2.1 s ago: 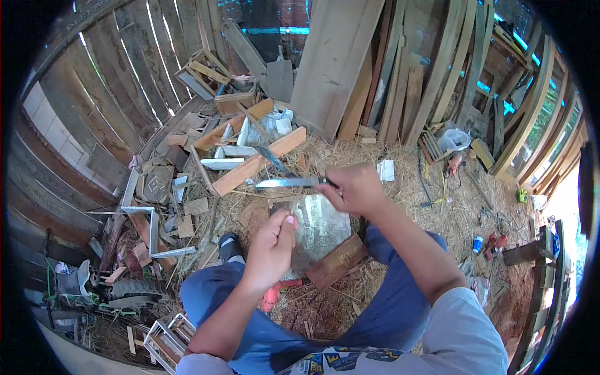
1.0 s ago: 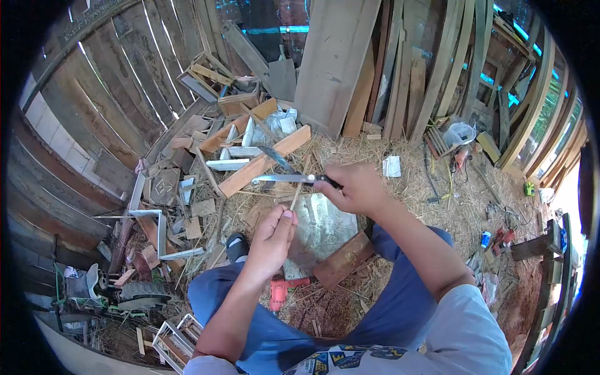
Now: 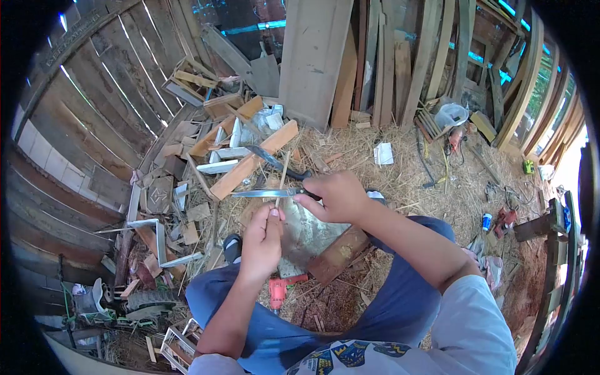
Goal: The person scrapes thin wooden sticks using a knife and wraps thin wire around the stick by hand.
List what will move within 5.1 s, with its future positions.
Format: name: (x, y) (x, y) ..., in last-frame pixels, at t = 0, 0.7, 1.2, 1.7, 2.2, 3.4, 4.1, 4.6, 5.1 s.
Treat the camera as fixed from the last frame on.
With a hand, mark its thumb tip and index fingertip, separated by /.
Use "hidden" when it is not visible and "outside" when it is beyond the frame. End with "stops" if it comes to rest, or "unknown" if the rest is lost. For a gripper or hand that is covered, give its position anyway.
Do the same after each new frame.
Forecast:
black-handled knife: (281, 193) (360, 118) (270, 203) (278, 197) (301, 155) (275, 195) (305, 156) (278, 201) (331, 116)
thin wooden stick: (278, 200) (279, 209) (273, 202) (274, 200) (262, 206) (271, 206) (271, 205) (272, 206) (273, 215)
left hand: (274, 211)/(282, 221) (274, 219)/(284, 234) (270, 217)/(276, 224) (269, 213)/(277, 224) (258, 214)/(270, 222) (266, 215)/(277, 224) (268, 216)/(277, 228) (268, 222)/(280, 230) (271, 229)/(282, 240)
right hand: (299, 199)/(318, 197) (362, 126)/(370, 136) (288, 210)/(310, 205) (292, 202)/(316, 196) (317, 163)/(334, 168) (291, 200)/(309, 197) (311, 158)/(325, 162) (288, 208)/(309, 202) (337, 128)/(349, 137)

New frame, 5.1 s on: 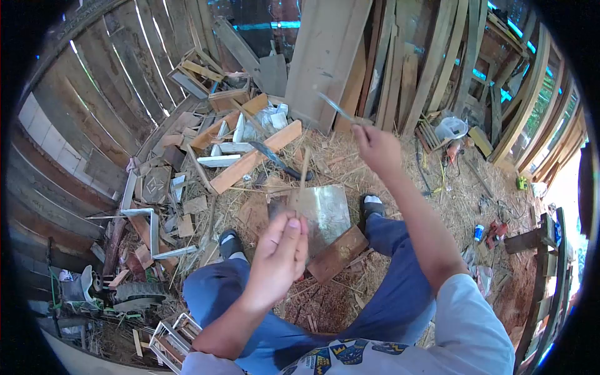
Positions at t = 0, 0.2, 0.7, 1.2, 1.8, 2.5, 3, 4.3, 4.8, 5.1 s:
black-handled knife: (349, 117) (348, 144) (299, 189) (324, 161) (298, 188) (289, 194) (342, 124) (296, 182) (297, 180) (301, 167)
thin wooden stick: (299, 204) (286, 199) (294, 196) (288, 203) (293, 198) (288, 203) (303, 214) (283, 199) (288, 198) (287, 195)
left hand: (296, 219)/(306, 230) (283, 208)/(293, 220) (293, 208)/(300, 221) (285, 208)/(294, 216) (289, 209)/(299, 220) (288, 214)/(296, 228) (296, 222)/(302, 239) (279, 201)/(283, 218) (285, 209)/(292, 224) (282, 208)/(291, 223)
right hand: (354, 129)/(363, 139) (347, 151)/(351, 159) (313, 192)/(335, 187) (335, 169)/(342, 170) (313, 189)/(328, 184) (305, 200)/(325, 195) (352, 135)/(361, 143) (313, 189)/(321, 185) (313, 190)/(326, 187) (315, 176)/(329, 172)

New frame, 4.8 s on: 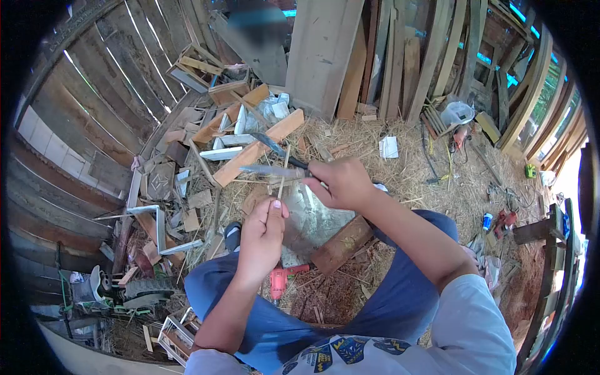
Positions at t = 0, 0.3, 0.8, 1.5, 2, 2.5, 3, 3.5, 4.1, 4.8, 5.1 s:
black-handled knife: (291, 172) (295, 158) (350, 112) (335, 123) (366, 103) (319, 138) (289, 188) (292, 188) (301, 166) (316, 144) (363, 114)
thin wooden stick: (280, 191) (279, 189) (281, 196) (311, 195) (332, 177) (315, 156) (295, 150) (299, 149) (291, 149) (299, 166) (294, 157)
left hand: (277, 203)/(286, 218) (275, 202)/(284, 217) (279, 206)/(287, 219) (307, 211)/(315, 216) (315, 216)/(319, 224) (301, 202)/(305, 210) (285, 194)/(295, 205) (288, 197)/(298, 210) (282, 196)/(290, 208) (290, 207)/(299, 221) (284, 206)/(295, 216)
right hand: (307, 182)/(321, 178) (309, 167)/(325, 163) (354, 122)/(361, 132) (327, 143)/(325, 152) (358, 119)/(354, 129) (332, 148)/(328, 147) (305, 195)/(315, 189) (306, 190)/(321, 183) (317, 173)/(327, 171) (325, 152)/(333, 151) (366, 122)/(366, 128)

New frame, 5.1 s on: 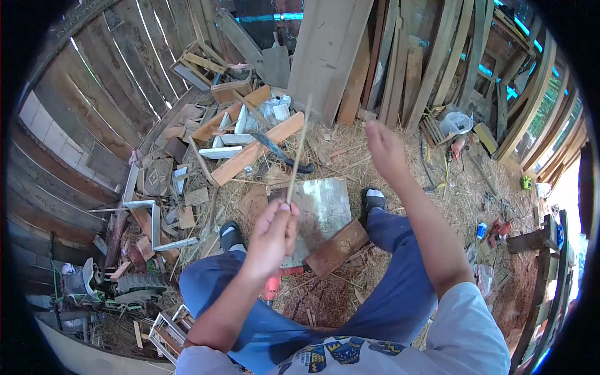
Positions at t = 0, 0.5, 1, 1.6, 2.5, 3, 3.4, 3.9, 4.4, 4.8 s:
black-handled knife: (367, 120) (292, 193) (368, 109) (294, 196) (287, 196) (359, 106) (298, 170) (333, 131) (309, 151) (349, 118)
thin wooden stick: (298, 157) (301, 152) (315, 153) (306, 153) (299, 156) (311, 160) (296, 159) (310, 167) (299, 158) (318, 161)
right hand: (369, 127)/(369, 134) (308, 198)/(323, 193) (372, 123)/(370, 131) (309, 202)/(323, 195) (300, 204)/(314, 201) (369, 121)/(372, 127) (313, 176)/(322, 177) (338, 141)/(344, 146) (324, 162)/(334, 167) (357, 127)/(360, 131)

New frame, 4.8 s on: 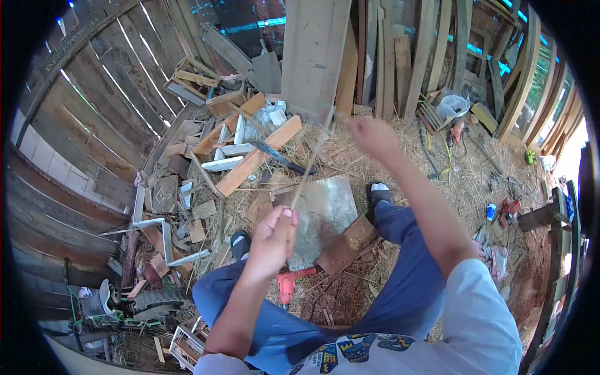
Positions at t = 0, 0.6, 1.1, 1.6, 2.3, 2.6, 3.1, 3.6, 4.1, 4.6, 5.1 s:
black-handled knife: (339, 116) (287, 194) (296, 164) (299, 162) (355, 103) (328, 137) (315, 144) (285, 202) (288, 185) (295, 168) (318, 138)
thin wooden stick: (310, 163) (290, 160) (287, 160) (289, 162) (325, 172) (293, 153) (281, 149) (294, 152) (289, 157) (284, 159) (294, 171)
left hand: (287, 211)/(293, 223) (280, 204)/(288, 212) (280, 204)/(289, 213) (286, 210)/(294, 213) (307, 224)/(314, 232) (289, 205)/(296, 214) (279, 201)/(289, 206) (283, 206)/(292, 217) (278, 204)/(287, 214) (276, 205)/(285, 216) (282, 208)/(291, 218)
right hand: (348, 124)/(352, 128) (300, 201)/(313, 197) (311, 170)/(326, 167) (313, 169)/(325, 170) (361, 110)/(363, 114) (333, 145)/(343, 151) (324, 156)/(335, 164) (302, 207)/(319, 198) (303, 189)/(321, 182) (309, 175)/(322, 175) (322, 146)/(334, 148)

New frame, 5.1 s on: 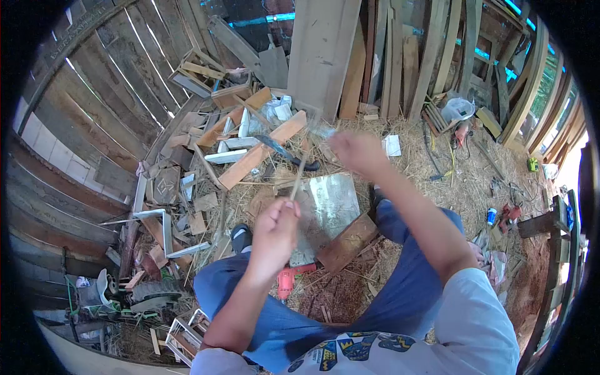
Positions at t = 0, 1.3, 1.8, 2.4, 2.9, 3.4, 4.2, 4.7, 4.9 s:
black-handled knife: (325, 133) (370, 107) (291, 197) (341, 148) (315, 199) (281, 218) (282, 210) stops
thin wooden stick: (302, 164) (297, 154) (294, 154) (288, 211) (275, 209) (280, 212) (280, 201) (283, 208) (284, 214)
left hand: (288, 201)/(297, 211) (286, 206)/(294, 218) (282, 204)/(291, 213) (283, 221)/(276, 212) (263, 206)/(264, 205) (263, 208)/(256, 203) (268, 204)/(269, 197) (272, 208)/(272, 205) (274, 216)/(274, 213)
right hand: (330, 141)/(341, 144) (370, 117)/(373, 127) (303, 204)/(317, 200) (343, 148)/(352, 157) (312, 203)/(316, 206) (288, 225)/(290, 229) (287, 219)/(288, 225) (286, 221)/(287, 225) (289, 225)/(290, 232)

